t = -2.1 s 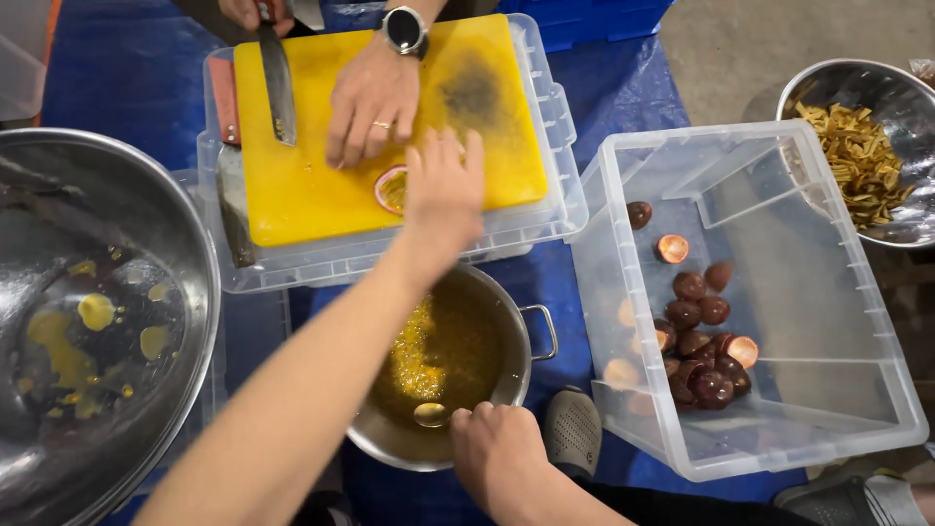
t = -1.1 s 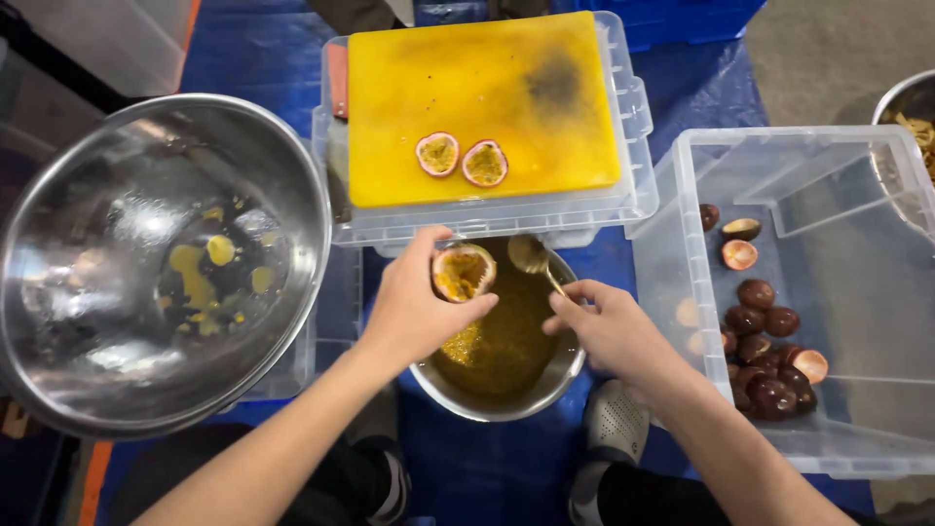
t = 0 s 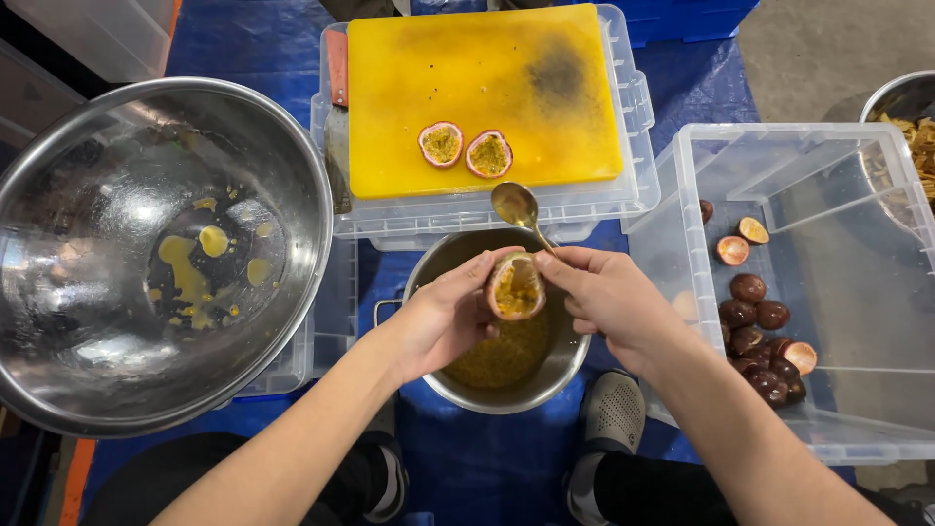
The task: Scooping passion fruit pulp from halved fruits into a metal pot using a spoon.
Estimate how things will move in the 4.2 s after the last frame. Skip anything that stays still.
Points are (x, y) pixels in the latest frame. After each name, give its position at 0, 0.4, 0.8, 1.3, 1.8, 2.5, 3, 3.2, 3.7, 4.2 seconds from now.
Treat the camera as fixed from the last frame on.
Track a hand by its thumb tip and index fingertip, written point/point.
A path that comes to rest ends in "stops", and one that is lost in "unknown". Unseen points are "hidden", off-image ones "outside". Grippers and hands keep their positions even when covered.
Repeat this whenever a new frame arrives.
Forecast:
gold metal spoon: (529, 222) (519, 258) (510, 272) (519, 272) (523, 280) (536, 285) (532, 290) (524, 296) (535, 289) (558, 367)
passion fruit half: (514, 288) (486, 267) (493, 273) (498, 276) (502, 278) (500, 291) (492, 286) (490, 280) (485, 262) (491, 297)
left hand: (493, 245)/(526, 246) (462, 229)/(507, 241) (467, 235)/(506, 257) (475, 243)/(509, 260) (496, 271)/(520, 252) (507, 329)/(519, 264) (500, 319)/(505, 281) (499, 317)/(503, 284) (499, 299)/(490, 255) (496, 321)/(492, 288)
right hand: (539, 255)/(529, 261) (579, 306)/(547, 274) (569, 325)/(531, 285) (582, 317)/(545, 285) (578, 315)/(540, 285) (579, 315)/(551, 302) (578, 319)/(551, 305) (568, 323)/(542, 310) (580, 321)/(555, 305) (591, 381)/(554, 374)

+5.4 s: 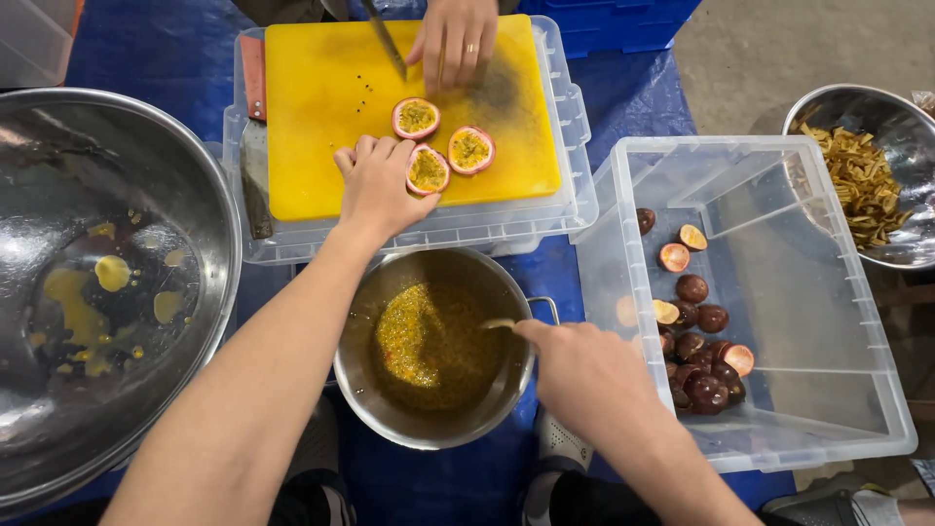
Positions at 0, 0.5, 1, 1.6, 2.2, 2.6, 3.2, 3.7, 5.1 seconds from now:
gold metal spoon: (504, 323) (487, 251) (440, 301) (444, 321) (443, 317) (441, 326) (448, 325) (456, 339) (459, 389)
passion fruit half: (425, 171) (414, 250) (401, 332) (417, 326) (415, 324) (414, 344) (409, 351) (410, 360) (411, 394)
left hand: (439, 191)/(415, 153) (441, 289)/(416, 219) (446, 336)/(388, 297) (449, 338)/(413, 291) (449, 343)/(414, 284) (441, 380)/(441, 305) (427, 386)/(440, 305) (420, 392)/(435, 312) (407, 426)/(458, 340)
right hand: (561, 358)/(514, 331) (537, 308)/(505, 266) (502, 358)/(470, 318) (506, 357)/(467, 327) (503, 365)/(468, 327) (510, 362)/(467, 324) (514, 362)/(475, 328) (507, 362)/(484, 343) (519, 389)/(484, 379)

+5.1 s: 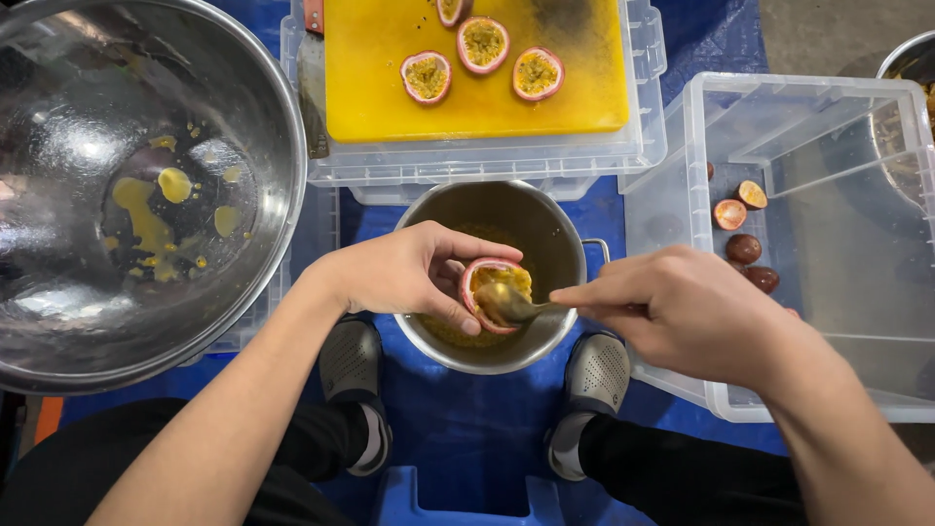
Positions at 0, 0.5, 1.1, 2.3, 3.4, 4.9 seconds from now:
gold metal spoon: (526, 307) (530, 289) (507, 284) (512, 264) (511, 268) (536, 214)
passion fruit half: (495, 295) (491, 295) (479, 275) (476, 253) (476, 246) (474, 231)
left hand: (476, 336)/(524, 261) (474, 334)/(519, 267) (481, 309)/(496, 248) (474, 277)/(481, 231) (474, 250)/(478, 251) (480, 256)/(478, 216)
right hand: (589, 310)/(552, 300) (599, 301)/(561, 279) (542, 294)/(521, 285) (537, 286)/(522, 272) (540, 287)/(529, 280) (533, 269)/(529, 262)

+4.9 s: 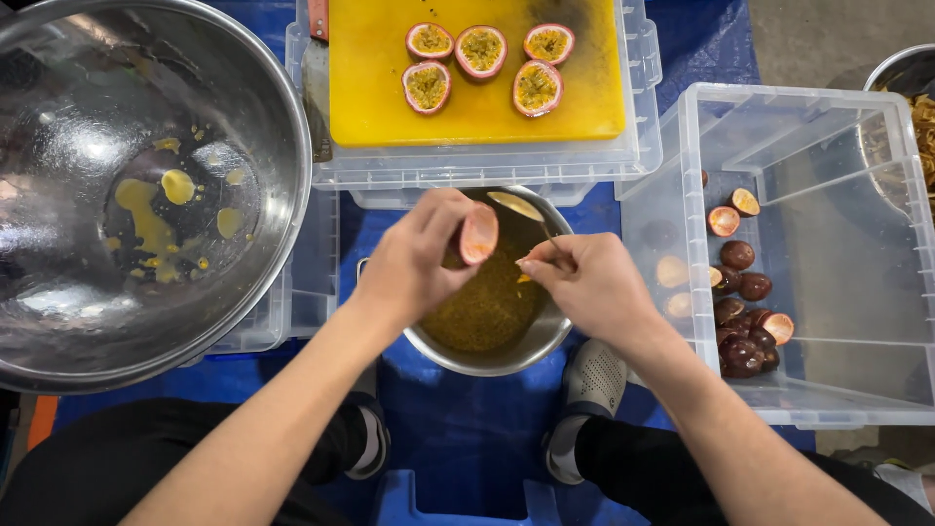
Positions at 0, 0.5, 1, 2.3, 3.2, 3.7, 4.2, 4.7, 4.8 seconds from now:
gold metal spoon: (535, 216) (516, 225) (504, 222) (594, 48) (501, 199) (567, 177) (520, 188) (517, 198) (501, 208)
passion fruit half: (473, 234) (456, 225) (452, 225) (714, 185) stops
passion fruit half: (536, 89) (536, 89) (536, 89) (554, 111) (434, 180) (465, 188) (472, 192) (482, 201) (472, 202)
left hand: (480, 257)/(478, 218) (474, 255)/(450, 192) (473, 257)/(450, 193) (553, 131)/(538, 113) (488, 226)/(449, 161) (502, 250)/(468, 176) (488, 258)/(486, 171) (483, 266)/(500, 178) (474, 265)/(495, 180)
right hand: (532, 270)/(527, 264) (527, 270)/(528, 271) (506, 276)/(523, 275) (616, 135)/(588, 118) (551, 242)/(517, 239) (591, 188)/(581, 178) (537, 232)/(525, 208) (548, 250)/(536, 228) (533, 265)/(516, 241)

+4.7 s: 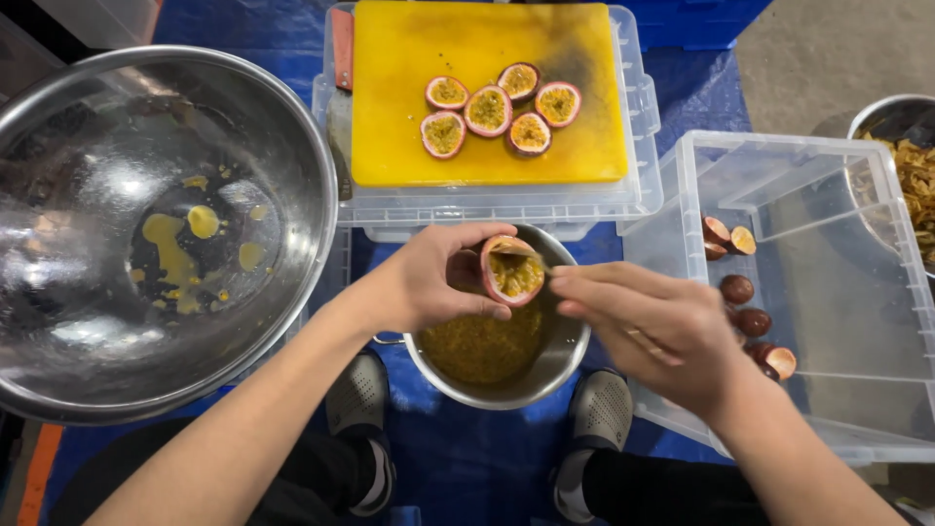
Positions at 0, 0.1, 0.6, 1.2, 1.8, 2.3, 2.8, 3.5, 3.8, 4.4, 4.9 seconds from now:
gold metal spoon: (541, 263) (525, 271) (555, 239) (555, 252) (557, 253) (545, 271) (554, 287) (560, 282) (555, 292) (563, 263) (558, 279)
passion fruit half: (511, 270) (500, 270) (499, 243) (503, 252) (505, 261) (497, 272) (510, 266) (519, 273) (513, 257) (507, 258) (501, 256)
left hand: (503, 321)/(518, 235) (495, 319)/(512, 236) (477, 254)/(504, 214) (481, 246)/(511, 207) (486, 239)/(522, 231) (488, 248)/(523, 245) (517, 297)/(530, 233) (514, 276)/(534, 223) (517, 295)/(534, 218) (506, 301)/(525, 220) (501, 298)/(513, 219)
right hand: (571, 312)/(559, 292) (555, 324)/(540, 303) (585, 291)/(575, 273) (585, 315)/(574, 303) (585, 315)/(572, 304) (600, 325)/(570, 317) (569, 318)/(555, 317) (582, 322)/(570, 319) (571, 323)/(558, 321) (578, 315)/(560, 307) (571, 331)/(555, 322)

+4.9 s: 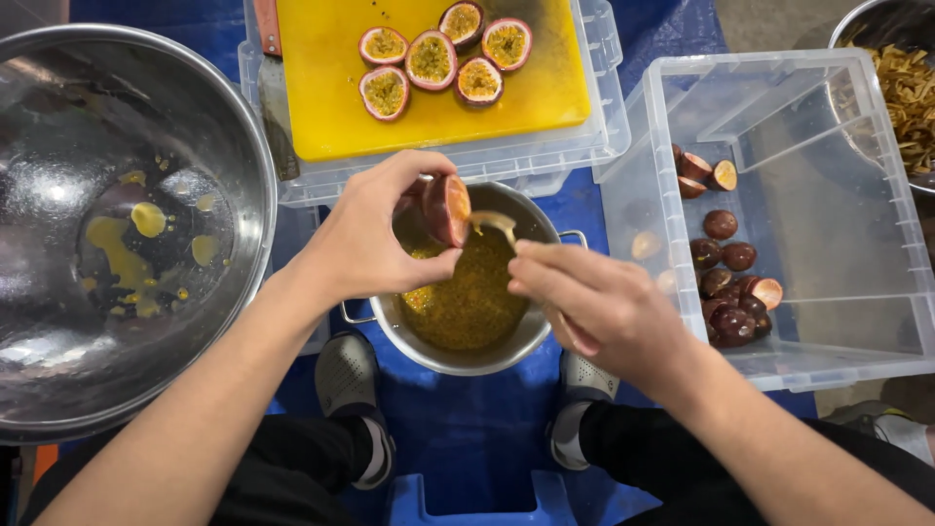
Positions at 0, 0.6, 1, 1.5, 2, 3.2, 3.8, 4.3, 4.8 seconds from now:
gold metal spoon: (505, 228) (512, 218) (529, 208) (574, 116) hidden (485, 209) (463, 235) (473, 230) (480, 234)
passion fruit half: (447, 210) (447, 223) (436, 230) (566, 217) (772, 334) stops
passion fruit half: (384, 94) (384, 94) (384, 94) (384, 94) (384, 94) (423, 229) (439, 233) (450, 235) (457, 248)
left hand: (456, 256)/(457, 169) (458, 263)/(449, 183) (461, 269)/(446, 186) (651, 287)/(616, 240) (525, 241)/(535, 241) (451, 256)/(410, 189) (465, 265)/(428, 201) (471, 264)/(438, 204) (478, 275)/(450, 211)
right hand: (524, 282)/(507, 275) (521, 253)/(510, 249) (536, 234)/(524, 235) (587, 137)/(551, 145) (563, 160)/(519, 193) (529, 248)/(517, 237) (518, 280)/(494, 253) (529, 279)/(503, 244) (534, 277)/(509, 249)

